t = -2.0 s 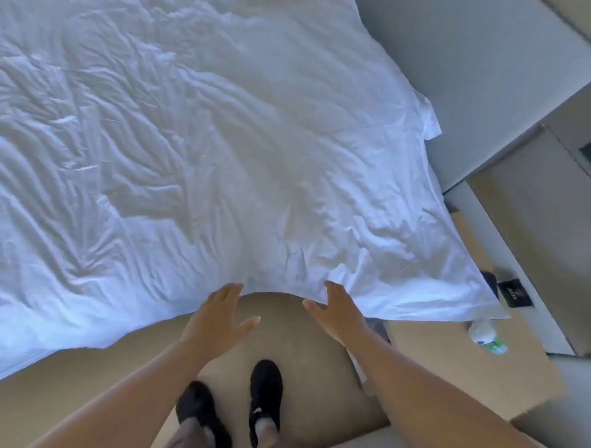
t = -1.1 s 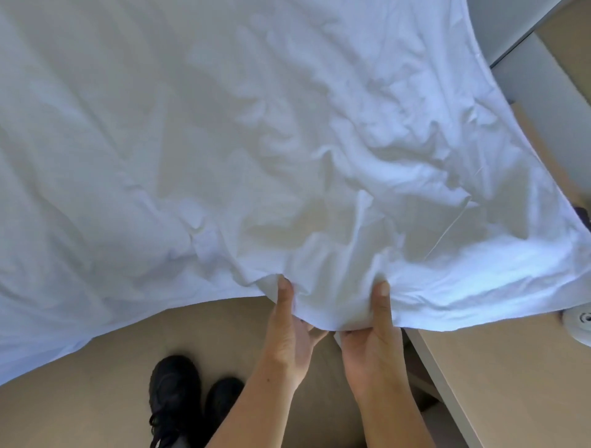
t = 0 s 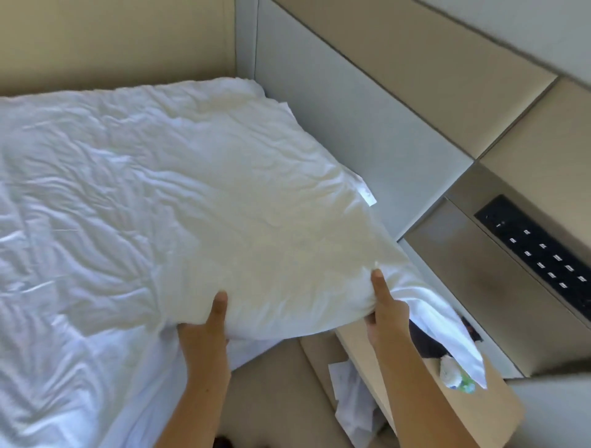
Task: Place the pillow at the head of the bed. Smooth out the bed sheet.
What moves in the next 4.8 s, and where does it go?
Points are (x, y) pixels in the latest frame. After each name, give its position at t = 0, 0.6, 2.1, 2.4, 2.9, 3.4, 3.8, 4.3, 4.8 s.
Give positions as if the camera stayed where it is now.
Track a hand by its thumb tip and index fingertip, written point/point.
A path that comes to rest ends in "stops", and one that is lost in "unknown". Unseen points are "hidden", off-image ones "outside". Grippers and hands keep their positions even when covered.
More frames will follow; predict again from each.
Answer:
white duvet with brown stripe: (175, 222) (154, 160) (192, 152) (240, 153) (252, 167) (258, 179) (113, 188) stops
left hand: (221, 289)/(192, 285) (224, 169)/(198, 175) (204, 127)/(209, 144) (266, 101)/(260, 102) (266, 108)/(251, 109) (270, 125)/(256, 123) (256, 124)/(244, 111) (164, 204)/(137, 186) outside
right hand: (373, 269)/(373, 269) (355, 146)/(364, 142) (251, 109)/(262, 118) (298, 131)/(307, 131) (322, 147)/(340, 158) (324, 158)/(344, 167) (309, 143)/(327, 148) (213, 173)/(215, 166) (47, 319)/(45, 296)

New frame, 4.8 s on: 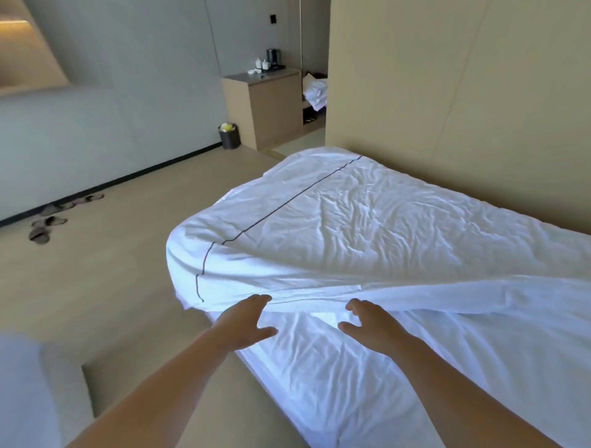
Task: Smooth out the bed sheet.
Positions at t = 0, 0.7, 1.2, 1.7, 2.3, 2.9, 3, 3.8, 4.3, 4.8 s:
white duvet with brown stripe: (416, 259) (416, 259) (261, 233) (250, 210) (224, 184) (210, 167) (217, 165) (278, 157) (303, 162) (276, 132)
left hand: (277, 327)/(270, 293) (143, 310)/(139, 297) (195, 290)/(187, 300) (187, 250)/(207, 263) (126, 230)/(143, 242) (153, 156)/(159, 166) (163, 152)/(164, 158) (252, 141)/(249, 143) (263, 165)/(264, 168) (252, 139)/(260, 139)
right hand: (340, 323)/(348, 309) (187, 308)/(199, 303) (237, 282)/(237, 293) (231, 248)/(233, 255) (222, 220)/(234, 228) (217, 188)/(218, 198) (225, 182)/(226, 192) (293, 160)/(292, 160) (277, 179)/(278, 180) (236, 150)/(239, 156)

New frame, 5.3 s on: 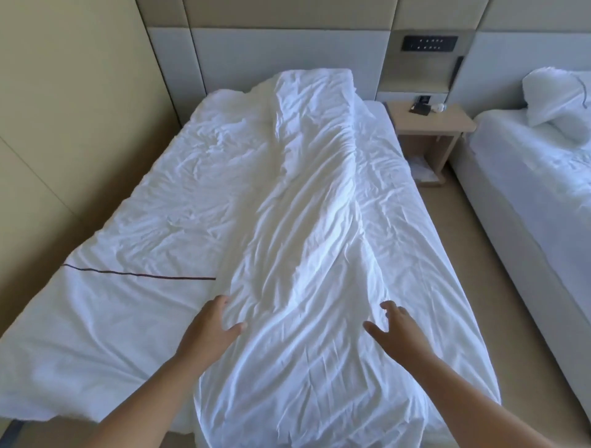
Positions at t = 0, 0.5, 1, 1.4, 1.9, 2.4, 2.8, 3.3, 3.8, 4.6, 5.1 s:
white duvet with brown stripe: (254, 236) (287, 280) (271, 266) (267, 221) (274, 174) (281, 163) (270, 177) (284, 167) (281, 168) (269, 236) (270, 291)
left hand: (243, 327)/(226, 302) (249, 334)/(234, 342) (250, 347)/(232, 355) (254, 284)/(234, 283) (271, 191)/(268, 201) (273, 156)/(274, 157) (260, 191)/(255, 191) (289, 175)/(283, 168) (294, 189)/(285, 182) (273, 323)/(254, 303) (251, 358)/(231, 337)
right hand: (365, 325)/(383, 309) (385, 346)/(403, 360) (381, 362)/(401, 378) (334, 286)/(356, 270) (312, 189)/(323, 174) (306, 181)/(312, 168) (294, 194)/(300, 183) (320, 183)/(326, 173) (319, 191)/(326, 181) (335, 342)/(353, 325) (342, 370)/(357, 341)

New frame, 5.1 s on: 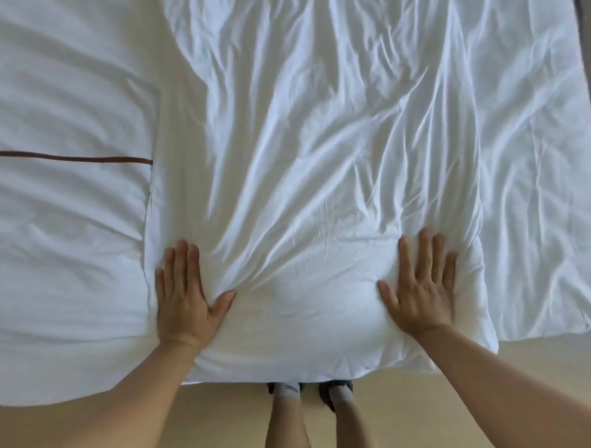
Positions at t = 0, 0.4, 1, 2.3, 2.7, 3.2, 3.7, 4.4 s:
white duvet with brown stripe: (249, 166) (155, 94) (155, 94) (66, 125) outside outside outside (299, 20)
left hand: (233, 282)/(194, 247) (209, 316)/(174, 281) outside outside outside unknown
right hand: (380, 279)/(406, 237) (390, 286)/(401, 245) outside outside outside unknown

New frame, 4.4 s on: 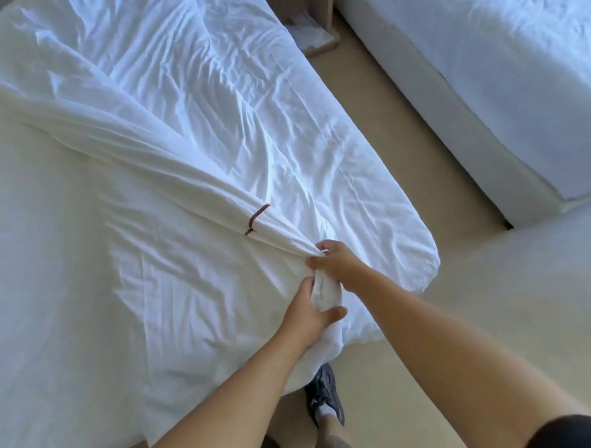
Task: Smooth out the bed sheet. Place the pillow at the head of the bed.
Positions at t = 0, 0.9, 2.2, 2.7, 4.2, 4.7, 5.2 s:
white duvet with brown stripe: (185, 185) (229, 240) (256, 231) (232, 210) (137, 151) stops
left hand: (347, 308)/(329, 280) (288, 238)/(284, 224) (338, 242)/(315, 240) (324, 252)/(317, 240) (464, 31)/(433, 32) outside outside
right hand: (308, 266)/(310, 259) (332, 292)/(349, 293) (361, 283)/(374, 297) (360, 291)/(376, 300) (481, 20)/(473, 20) outside outside

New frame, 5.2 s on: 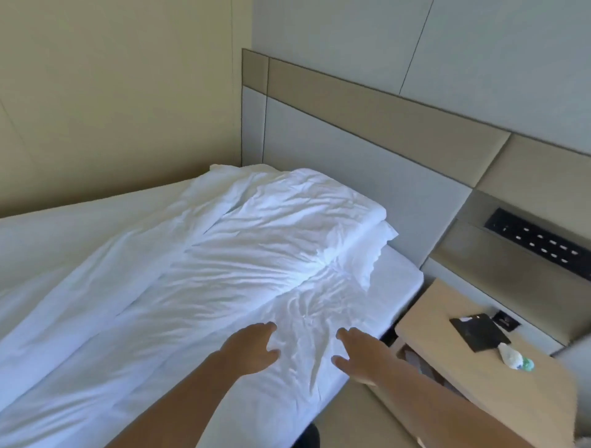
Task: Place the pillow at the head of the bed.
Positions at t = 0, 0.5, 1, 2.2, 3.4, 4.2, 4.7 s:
white duvet with brown stripe: (175, 277) (175, 277) (175, 277) (235, 243) (243, 226) (267, 222) (232, 245)
left hand: (281, 349)/(275, 325) (280, 222)/(271, 212) (264, 180)/(255, 175) (215, 177)/(201, 177) (266, 141)/(260, 146) (323, 165)/(320, 151) (246, 211)/(243, 234)
right hand: (335, 355)/(343, 339) (315, 207)/(318, 200) (289, 180)/(292, 171) (284, 201)/(284, 193) (284, 202)/(285, 196) (314, 142)/(321, 148) (324, 146)/(325, 147)

